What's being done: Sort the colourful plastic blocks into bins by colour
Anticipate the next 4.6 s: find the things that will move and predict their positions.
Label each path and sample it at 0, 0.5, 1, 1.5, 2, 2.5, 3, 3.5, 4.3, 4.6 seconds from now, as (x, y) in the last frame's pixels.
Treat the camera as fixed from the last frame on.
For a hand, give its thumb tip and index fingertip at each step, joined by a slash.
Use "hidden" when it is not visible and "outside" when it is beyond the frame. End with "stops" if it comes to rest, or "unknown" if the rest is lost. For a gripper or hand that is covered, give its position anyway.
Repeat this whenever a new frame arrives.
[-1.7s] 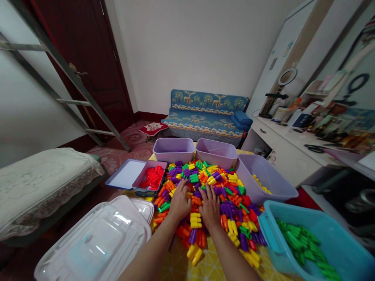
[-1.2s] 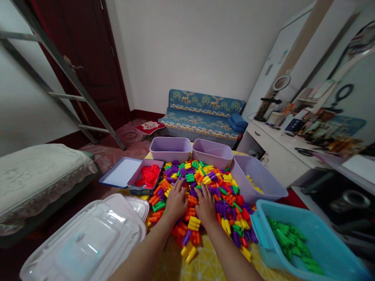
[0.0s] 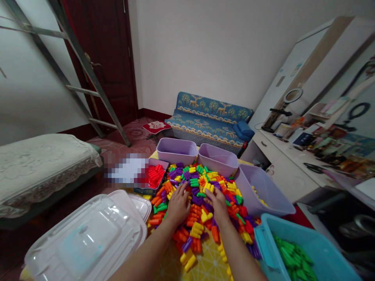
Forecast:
yellow plastic block: (209, 187) (209, 195) (265, 190) hidden hidden hidden hidden hidden hidden hidden
purple plastic block: hidden hidden hidden hidden hidden hidden hidden (209, 189) (204, 198) (203, 201)
left hand: (187, 201)/(191, 197) (187, 201)/(191, 196) (187, 201)/(191, 196) (187, 200)/(191, 196) (187, 200)/(192, 188) stops
right hand: (205, 189)/(206, 188) (206, 195)/(206, 198) (260, 187)/(260, 188) (219, 193)/(224, 185) (209, 204)/(209, 194) (213, 197)/(218, 192) (198, 194)/(201, 181) (209, 194)/(215, 190) (208, 199)/(208, 192) (207, 198)/(206, 195)

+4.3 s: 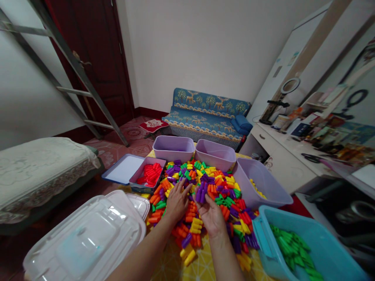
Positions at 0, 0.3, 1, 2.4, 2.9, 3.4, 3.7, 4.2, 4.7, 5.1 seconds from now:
purple plastic block: (201, 194) (201, 196) (217, 199) hidden hidden hidden hidden hidden hidden hidden
right hand: (205, 194)/(205, 188) (204, 194)/(204, 190) (220, 189)/(213, 191) (207, 197)/(215, 189) (201, 198)/(199, 190) (193, 231)/(196, 214) (191, 220)/(195, 202) (183, 202)/(188, 190) (201, 201)/(199, 190) (199, 201)/(200, 191)

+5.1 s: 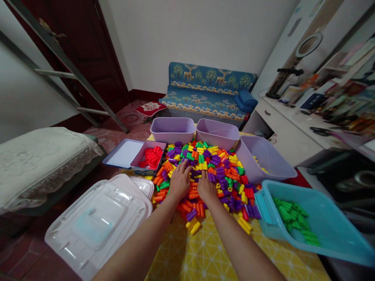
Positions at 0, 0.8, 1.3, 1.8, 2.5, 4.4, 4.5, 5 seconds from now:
left hand: (188, 175)/(193, 167) (191, 174)/(192, 165) (189, 175)/(193, 167) (190, 175)/(193, 167) (190, 174)/(193, 169) (189, 173)/(194, 166) (189, 172)/(190, 163) (185, 168)/(186, 165)
right hand: (202, 179)/(202, 170) (198, 180)/(202, 171) (197, 180)/(202, 171) (197, 180)/(202, 171) (197, 180)/(202, 171) (199, 182)/(201, 178) stops

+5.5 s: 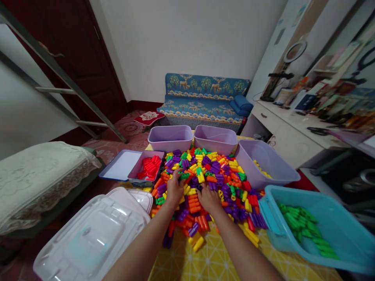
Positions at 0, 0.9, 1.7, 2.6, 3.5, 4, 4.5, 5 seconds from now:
green plastic block: (184, 176) (192, 180) hidden hidden hidden hidden hidden hidden
green plastic block: hidden hidden (206, 179) (199, 174) (195, 178) (241, 175) hidden hidden
left hand: (184, 180)/(183, 171) (188, 180)/(189, 175) (188, 179)/(188, 176) (193, 183)/(191, 170) (192, 183)/(194, 175) (191, 184)/(193, 175) (192, 184)/(194, 175) (193, 180)/(192, 170)
right hand: (198, 190)/(201, 187) (196, 182)/(195, 180) (264, 186)/(260, 184) (198, 181)/(201, 169) (200, 188)/(197, 175) (239, 179)/(245, 177) (265, 187)/(257, 181) (206, 181)/(208, 175)

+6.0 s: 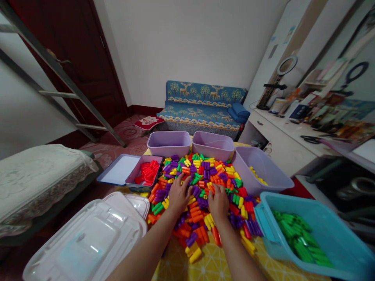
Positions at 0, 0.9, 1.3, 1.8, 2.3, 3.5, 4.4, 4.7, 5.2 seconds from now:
left hand: (192, 187)/(191, 177) (203, 182)/(198, 173) (199, 186)/(198, 176) (198, 188)/(196, 176) (196, 189)/(196, 176) (196, 185)/(194, 178) stops
right hand: (213, 191)/(212, 183) (210, 191)/(210, 183) (212, 188)/(211, 183) (218, 187)/(218, 183) (210, 176)/(212, 175) (212, 192)/(210, 189) stops

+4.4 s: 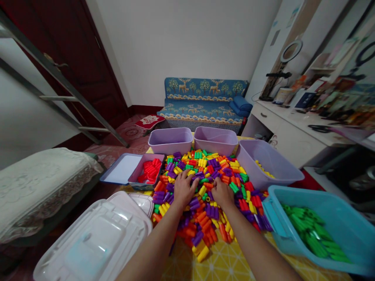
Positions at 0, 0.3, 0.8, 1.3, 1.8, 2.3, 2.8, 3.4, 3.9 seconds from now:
yellow plastic block: hidden hidden hidden hidden hidden hidden hidden (188, 175) (209, 167)
left hand: (197, 179)/(196, 176) (198, 179)/(196, 176) (198, 179)/(196, 176) (198, 181)/(197, 176) (195, 179)/(195, 176) (196, 181)/(194, 173) (197, 180)/(195, 173) (190, 176)/(193, 173) (214, 169)/(217, 170)

